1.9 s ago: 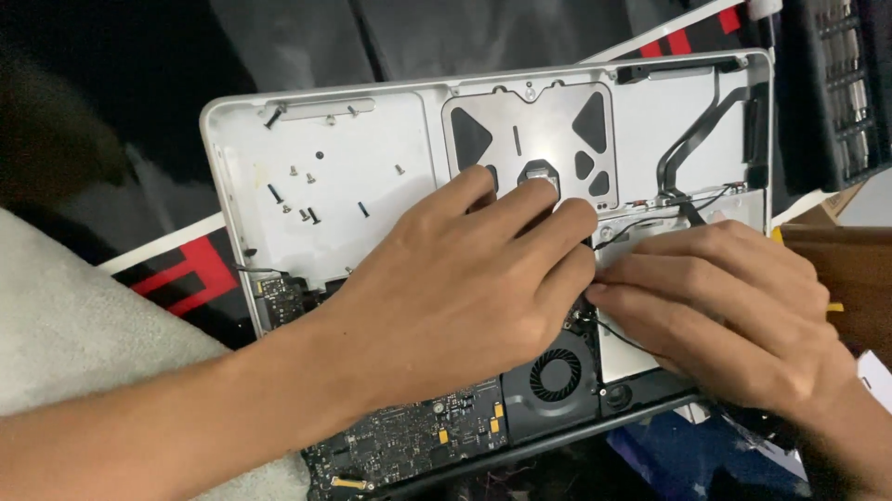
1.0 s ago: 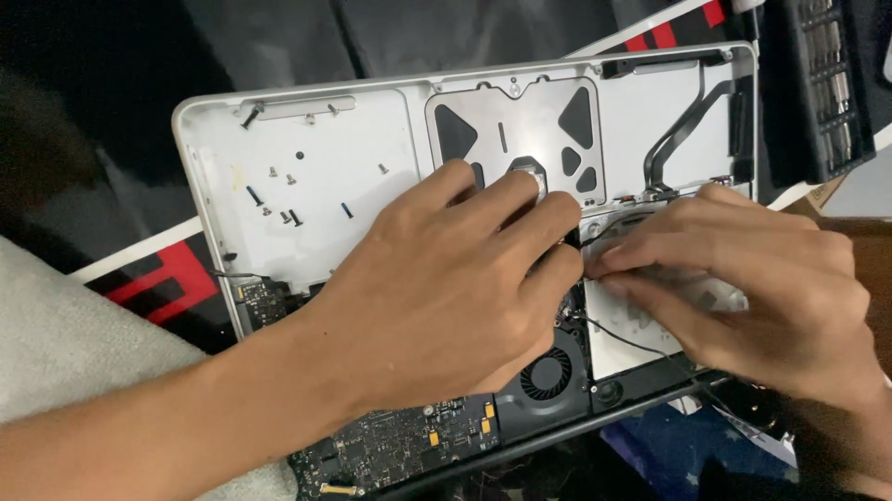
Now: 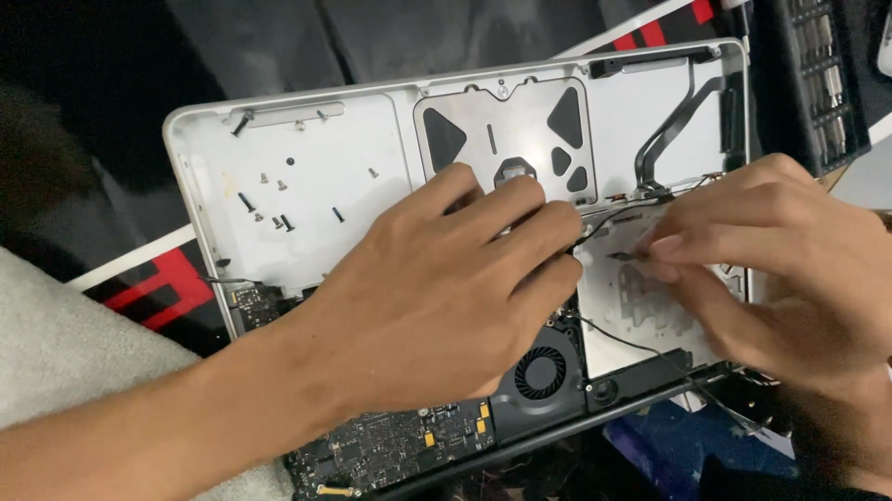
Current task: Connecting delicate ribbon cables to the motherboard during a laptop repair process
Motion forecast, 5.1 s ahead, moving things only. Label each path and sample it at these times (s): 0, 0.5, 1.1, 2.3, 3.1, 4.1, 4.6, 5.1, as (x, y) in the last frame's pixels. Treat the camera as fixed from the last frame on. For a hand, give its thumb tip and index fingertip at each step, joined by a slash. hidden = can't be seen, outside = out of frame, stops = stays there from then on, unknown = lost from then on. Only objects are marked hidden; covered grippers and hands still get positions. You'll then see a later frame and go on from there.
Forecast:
black flat ribbon cable: (627, 256) (649, 265) (613, 286) (628, 300) (637, 299) (801, 305) hidden hidden
left hand: (537, 279)/(534, 267) (534, 311)/(575, 258) (536, 307)/(576, 253) (481, 244)/(557, 217) (482, 278)/(521, 254) (498, 248)/(561, 248) (529, 248)/(609, 231) (577, 290)/(591, 252)
right hand: (648, 253)/(659, 249) (662, 262)/(673, 262) (626, 286)/(642, 276) (649, 251)/(639, 250) (648, 266)/(636, 246) (852, 282)/(812, 265) (796, 380)/(762, 326) (835, 362)/(784, 295)

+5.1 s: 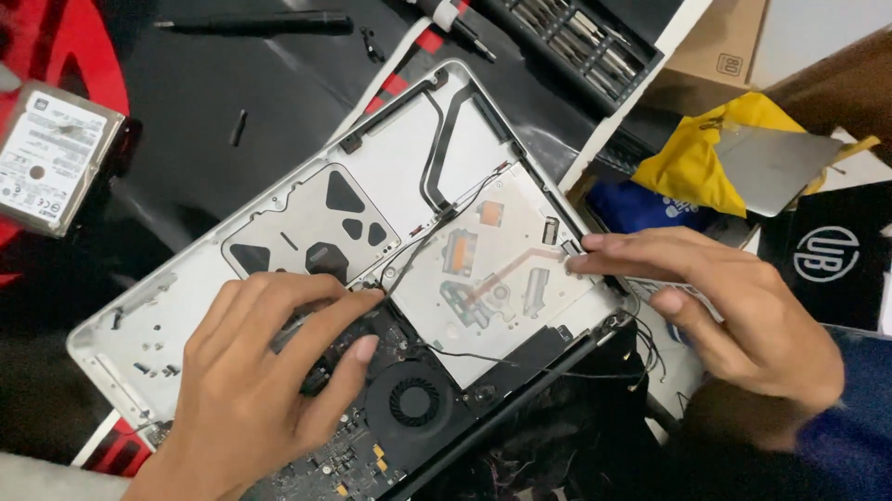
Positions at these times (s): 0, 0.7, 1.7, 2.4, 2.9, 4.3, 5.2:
black flat ribbon cable: hidden hidden hidden hidden hidden (365, 304) (385, 294)
thin black wire with connector: (418, 246) (410, 248) (389, 271) (389, 291) (427, 253) hidden hidden
left hand: (364, 336)/(372, 298) (365, 321)/(353, 312) (349, 310)/(331, 303) (330, 331)/(312, 337) (376, 343)/(357, 295) (334, 312)/(303, 334) (329, 317)/(302, 341)
right hand: (655, 292)/(606, 243) (635, 293)/(598, 233) (402, 305)/(371, 283) (369, 319)/(362, 316) (392, 249)/(375, 225) (361, 320)/(349, 316) (381, 326)/(357, 313)

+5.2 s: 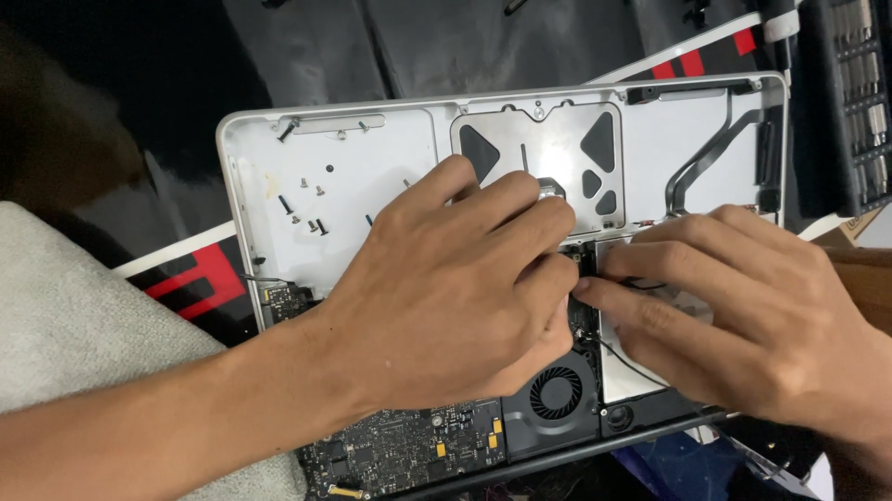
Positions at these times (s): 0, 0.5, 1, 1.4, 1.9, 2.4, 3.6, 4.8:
black flat ribbon cable: (641, 284) hidden hidden hidden (648, 290) (650, 292) (668, 264) (646, 290)
left hand: (556, 275)/(519, 286) (560, 281)/(516, 285) (564, 276)/(522, 280) (562, 272)/(527, 284) (568, 279)/(525, 275) (568, 278)/(529, 274) (573, 279)/(522, 276) (564, 274)/(519, 288)
right hand: (599, 311)/(587, 286) (595, 312)/(589, 291) (583, 327)/(588, 296) (597, 310)/(592, 293) (598, 294)/(581, 292) (597, 291)/(574, 291) (614, 314)/(576, 302) (602, 296)/(597, 302)

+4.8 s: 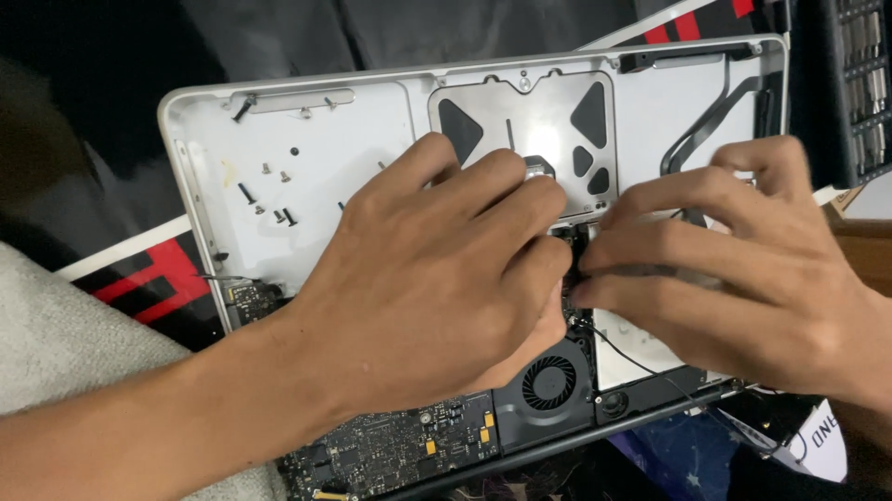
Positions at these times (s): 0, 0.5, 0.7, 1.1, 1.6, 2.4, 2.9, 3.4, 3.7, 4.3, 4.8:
black flat ribbon cable: (641, 270) (592, 281) (599, 280) (614, 263) (643, 248) (660, 244) (612, 258) hidden hidden hidden hidden
thin black wire with connector: hidden hidden hidden hidden hidden hidden hidden (557, 235) (539, 235) (537, 233) (608, 253)
left hand: (553, 256)/(506, 273) (545, 257)/(496, 273) (524, 242)/(494, 275) (521, 240)/(492, 283) (530, 226)/(503, 277) (534, 242)/(494, 283) (539, 227)/(528, 228) (524, 248)/(490, 222) (524, 244)/(479, 221) (521, 235)/(478, 219) (525, 234)/(488, 218)
right hand: (595, 278)/(589, 285) (602, 309)/(598, 280) (611, 308)/(611, 275) (571, 298)/(576, 290) (600, 287)/(588, 285) (652, 271)/(579, 291) (601, 270)/(561, 275) (544, 265)/(552, 247) (544, 250)/(561, 237) (566, 244)/(555, 233) (559, 241)/(543, 245)

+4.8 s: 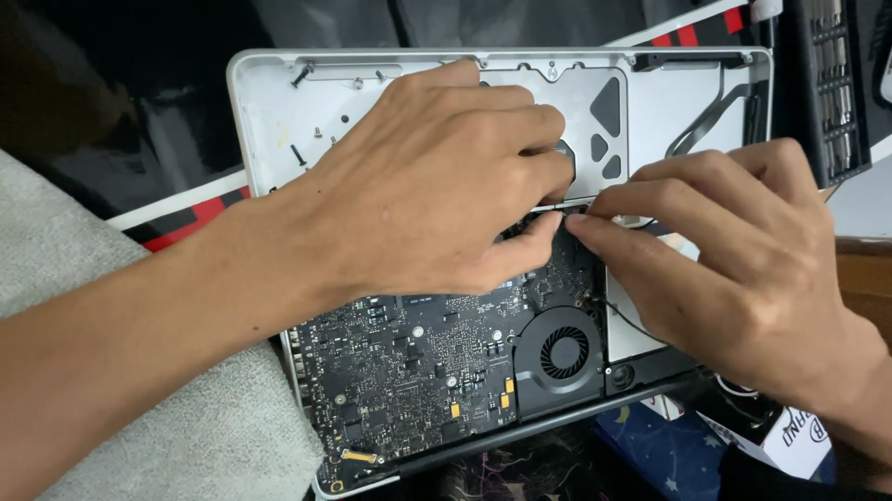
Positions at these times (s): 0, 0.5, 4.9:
thin black wire with connector: (634, 225) (572, 219) (564, 199)
left hand: (557, 209)/(522, 196) (548, 194)/(524, 195) (542, 210)/(527, 218)
right hand: (589, 215)/(575, 218) (614, 244)/(588, 232) (580, 237)/(566, 205)

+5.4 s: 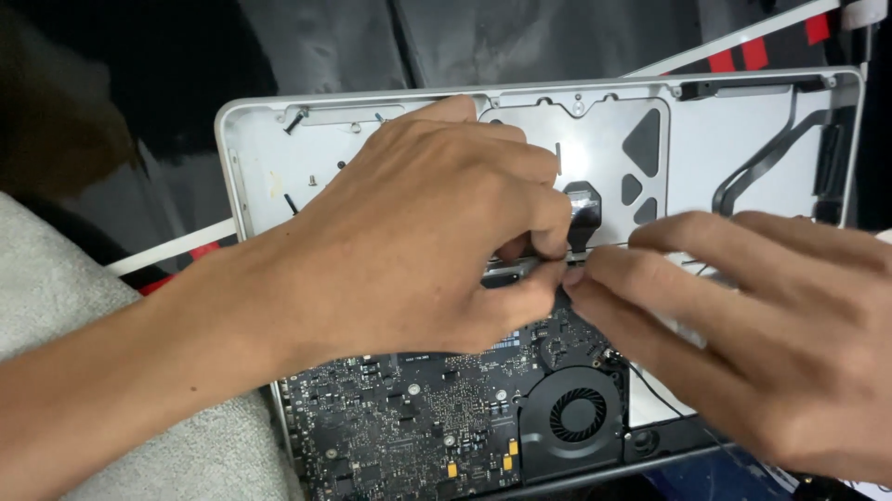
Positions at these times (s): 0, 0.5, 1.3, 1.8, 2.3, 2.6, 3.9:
thin black wire with connector: (694, 264) (562, 263) (562, 261) (709, 262) (562, 258) (559, 255) (589, 264)
left hand: (556, 272)/(525, 282) (549, 270)/(538, 277) (552, 273)/(540, 272) (549, 266)/(527, 276) (541, 260)/(516, 277) (536, 261)/(512, 281) (541, 262)/(515, 297)
right hand: (595, 299)/(588, 275) (579, 282)/(563, 256) (585, 266)/(573, 254) (581, 283)/(569, 265) (569, 282)/(581, 266) (567, 284)/(569, 266) (616, 328)/(590, 283)

